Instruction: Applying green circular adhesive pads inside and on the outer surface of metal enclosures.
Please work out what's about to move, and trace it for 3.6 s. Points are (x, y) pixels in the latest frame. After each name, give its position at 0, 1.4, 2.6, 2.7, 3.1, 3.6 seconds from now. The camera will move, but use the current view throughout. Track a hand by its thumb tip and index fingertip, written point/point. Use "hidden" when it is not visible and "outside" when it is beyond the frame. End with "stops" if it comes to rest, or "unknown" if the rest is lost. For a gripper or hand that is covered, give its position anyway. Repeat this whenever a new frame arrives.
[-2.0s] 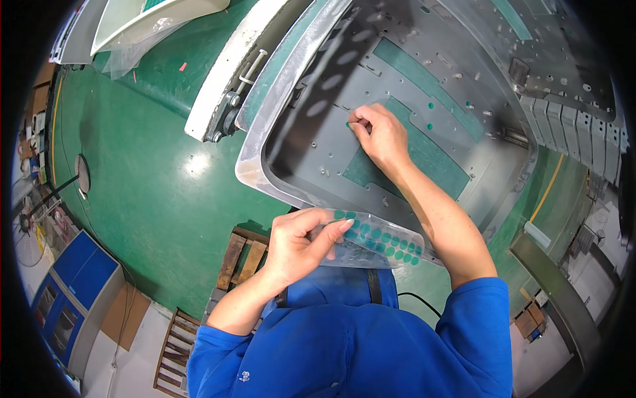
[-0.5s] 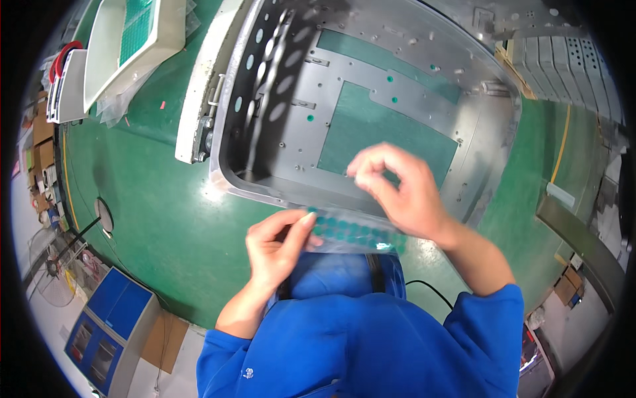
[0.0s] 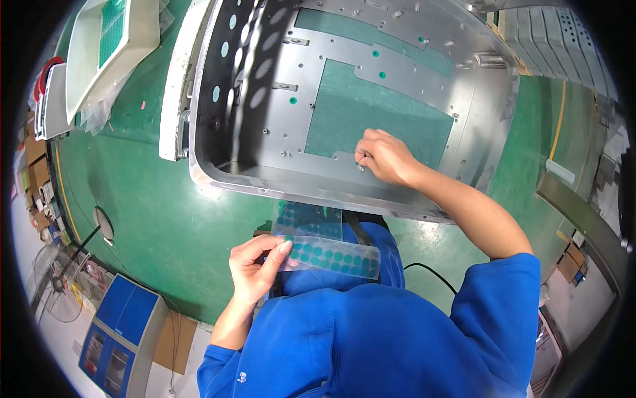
clear sheet of green adhesive dots: (328, 255) (338, 251) (398, 85) (390, 84) (389, 92) (384, 98)
green circular adhesive pad: hidden hidden (453, 123) (448, 130) (433, 154) (432, 154)
left hand: (286, 247)/(287, 244) (265, 232)/(264, 226) (413, 53)/(410, 54) (401, 51)/(398, 52) (391, 53)/(390, 54) (387, 59)/(386, 59)
right hand: (365, 161)/(365, 160) (361, 148)/(361, 134) (452, 127)/(451, 126) (439, 153)/(439, 155) (432, 153)/(434, 155) (431, 153)/(431, 155)

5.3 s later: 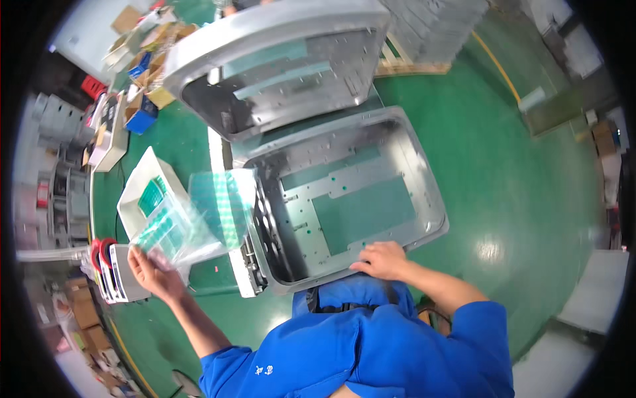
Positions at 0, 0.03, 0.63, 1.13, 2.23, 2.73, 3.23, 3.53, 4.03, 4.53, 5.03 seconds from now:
clear sheet of green adhesive dots: (189, 224) (181, 233) (254, 219) (271, 220) (332, 227) (330, 221) (339, 207) (338, 211) (338, 212) (337, 212) (354, 217)
metal enclosure with rectangular cutouts: (343, 199) (343, 198) (332, 140) (339, 186) (339, 205) stops
green circular adhesive pad: hidden hidden hidden hidden hidden (322, 199) (329, 153) (330, 145) (330, 145) (329, 146) (326, 142)
left hand: (136, 248)/(138, 242) (134, 261)/(135, 253) (205, 216)/(204, 207) (212, 206)/(217, 207) (306, 217)/(299, 218) (316, 210)/(311, 210) (309, 192)/(306, 200) (309, 196)/(306, 204) (309, 195)/(306, 202) (308, 196)/(305, 203) (331, 204)/(326, 204)
right hand: (353, 268)/(366, 262) (355, 268)/(368, 263) (457, 73)/(438, 67) (424, 132)/(411, 139) (345, 213)/(336, 197) (331, 198)/(331, 197) (332, 154)/(333, 151) (335, 143)/(334, 142) (334, 142)/(334, 143) (333, 143)/(333, 140) (357, 192)/(353, 184)

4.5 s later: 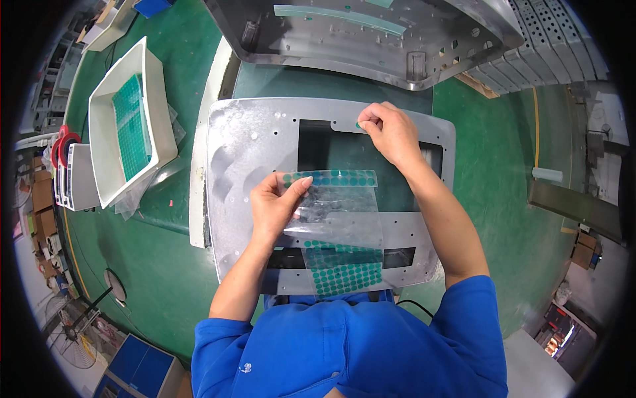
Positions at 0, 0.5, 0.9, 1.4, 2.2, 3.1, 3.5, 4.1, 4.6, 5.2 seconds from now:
clear sheet of green adhesive dots: (334, 215) (353, 239) (386, 244) (386, 244) (387, 248) (323, 297) (318, 293) (321, 288) (314, 289) (301, 303)
green circular adhesive pad: hidden hidden (447, 184) (438, 178) (433, 175) (444, 178) stops
green circular adhesive pad: hidden hidden hidden hidden hidden (353, 270) (354, 216) stops
left hand: (308, 180)/(301, 185) (334, 210)/(328, 206) (378, 207)/(369, 210) (377, 208)/(369, 211) (376, 213)/(367, 215) (308, 275)/(299, 275) (301, 270)/(294, 271) (305, 266)/(297, 265) (293, 270)/(287, 269) (285, 282)/(280, 279)
right hand: (365, 124)/(367, 121) (371, 210)/(372, 200) (447, 187)/(448, 185) (441, 180)/(441, 178) (437, 175)/(445, 166) (360, 259)/(362, 257) (361, 210)/(361, 208) (360, 210)/(362, 208) (363, 207)/(365, 199) (331, 284)/(332, 280)

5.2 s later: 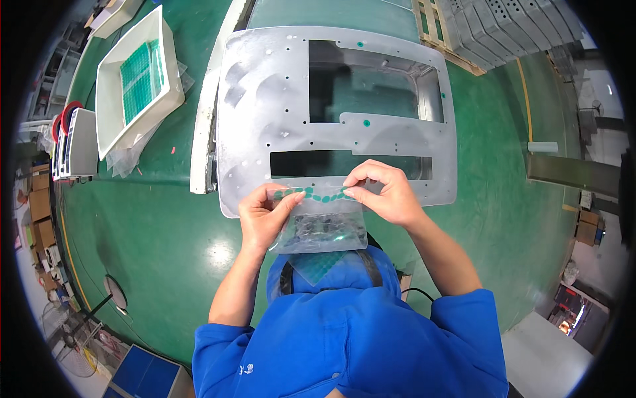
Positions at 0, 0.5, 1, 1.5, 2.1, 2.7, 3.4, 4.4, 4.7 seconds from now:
clear sheet of green adhesive dots: (318, 221) (317, 210) (318, 209) (319, 211) (332, 228) (330, 223) (330, 221) (263, 165) (272, 166)
green circular adhesive pad: (344, 189) (362, 145) (356, 144) stops
green circular adhesive pad: hidden hidden hidden hidden (370, 203) (395, 182) stops
green circular adhesive pad: hidden hidden hidden hidden hidden hidden hidden (280, 107) (290, 81)
left hand: (297, 195)/(291, 193) (293, 184)/(288, 184) (295, 183)/(290, 185) (293, 185)/(289, 185) (312, 203)/(304, 202) (311, 197)/(304, 197) (310, 196)/(303, 197) (230, 148)/(230, 154) (235, 149)/(233, 152)
right hand: (351, 192)/(351, 186) (369, 147)/(369, 145) (363, 143)/(364, 143) (360, 144)/(364, 138) (374, 204)/(373, 201) (399, 183)/(400, 182) (397, 183)/(399, 180) (293, 105)/(290, 100) (299, 82)/(299, 80)

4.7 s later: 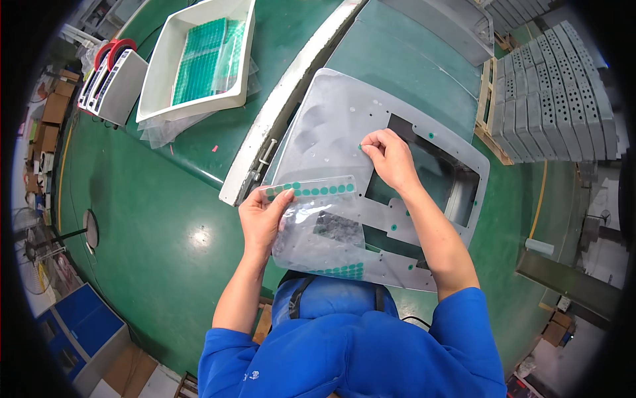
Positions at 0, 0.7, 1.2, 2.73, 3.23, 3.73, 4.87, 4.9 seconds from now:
clear sheet of green adhesive dots: (318, 221) (321, 224) (272, 244) outside (419, 109) (445, 271) (217, 308) (215, 312)
metal enclosure with rectangular cutouts: (383, 181) (383, 181) (383, 181) (414, 27) (448, 83) stops
metal enclosure with rectangular cutouts: hidden hidden hidden outside outside outside (419, 268) (416, 258)
left hand: (289, 192)/(285, 191) (292, 192)/(287, 193) (243, 228)/(239, 224) outside (474, 97)/(470, 83) (447, 275)/(448, 263) (170, 313)/(173, 310) (169, 315)/(172, 312)
right hand: (366, 148)/(367, 146) (365, 147)/(367, 140) (371, 173)/(373, 169) (432, 292)/(428, 289) outside outside (385, 324)/(415, 305) (380, 315)/(409, 297)

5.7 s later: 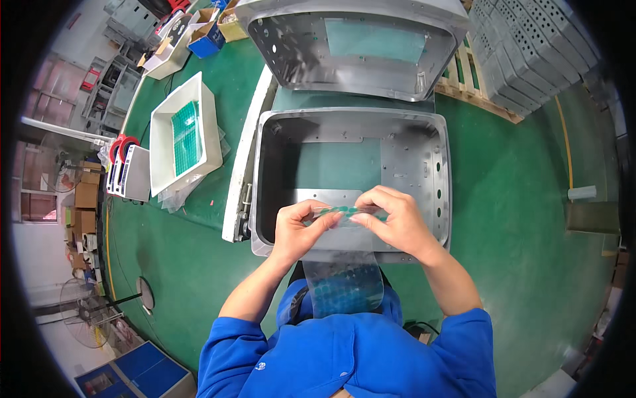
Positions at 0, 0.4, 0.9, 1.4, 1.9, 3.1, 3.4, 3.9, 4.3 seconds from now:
clear sheet of green adhesive dots: (340, 249) (338, 224) (332, 216) (336, 222) (337, 218) (331, 212) (345, 224) (358, 226) (354, 229)
green circular adhesive pad: hidden (341, 193) (357, 148) (355, 142) (353, 142) (347, 136) stops
green circular adhesive pad: hidden hidden hidden hidden hidden hidden (343, 196) (385, 169) (398, 171)
left hand: (334, 217)/(334, 214) (329, 197)/(329, 197) (324, 188)/(320, 196) (331, 199)/(329, 204) (331, 195)/(330, 202) (316, 189)/(317, 191) (333, 200)/(334, 198) (342, 198)/(342, 203) (333, 199)/(334, 203)
right hand: (359, 221)/(362, 203) (347, 193)/(348, 188) (355, 148)/(356, 147) (358, 140)/(358, 140) (356, 139)/(357, 140) (359, 152)/(353, 141) (349, 197)/(347, 192) (386, 171)/(386, 172) (401, 171)/(401, 170)

